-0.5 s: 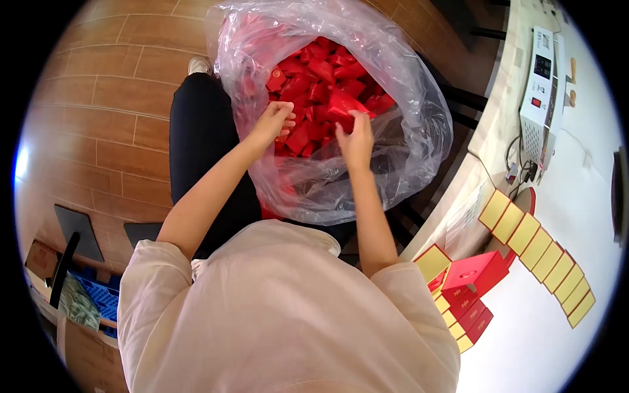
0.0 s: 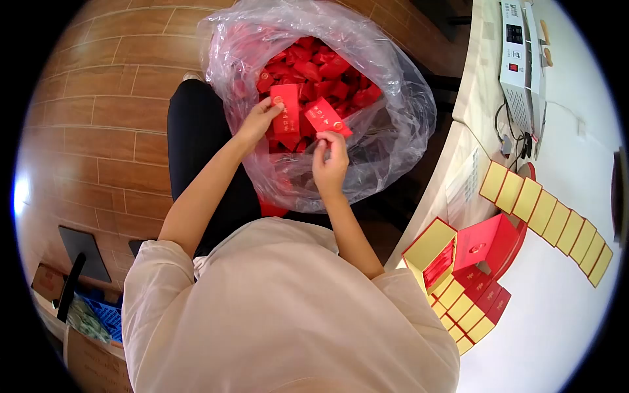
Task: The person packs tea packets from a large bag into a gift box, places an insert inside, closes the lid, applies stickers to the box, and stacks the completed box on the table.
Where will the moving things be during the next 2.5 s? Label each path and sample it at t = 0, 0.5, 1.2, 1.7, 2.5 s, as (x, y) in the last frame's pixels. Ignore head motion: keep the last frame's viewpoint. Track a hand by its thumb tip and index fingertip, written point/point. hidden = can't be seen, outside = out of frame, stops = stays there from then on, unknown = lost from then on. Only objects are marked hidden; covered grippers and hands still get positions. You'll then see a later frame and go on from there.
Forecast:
red tea packet: (327, 119) (296, 166) (295, 138) (304, 160) (271, 123)
red tea packet: (285, 108) (287, 150) (292, 116) (291, 138) (254, 102)
left hand: (281, 103)/(287, 102) (298, 123)/(302, 119) (300, 124)/(285, 90) (295, 118)/(305, 135) (269, 99)/(249, 94)
right hand: (319, 143)/(320, 135) (310, 134)/(314, 145) (314, 136)/(311, 145) (331, 133)/(330, 156) (292, 102)/(295, 110)

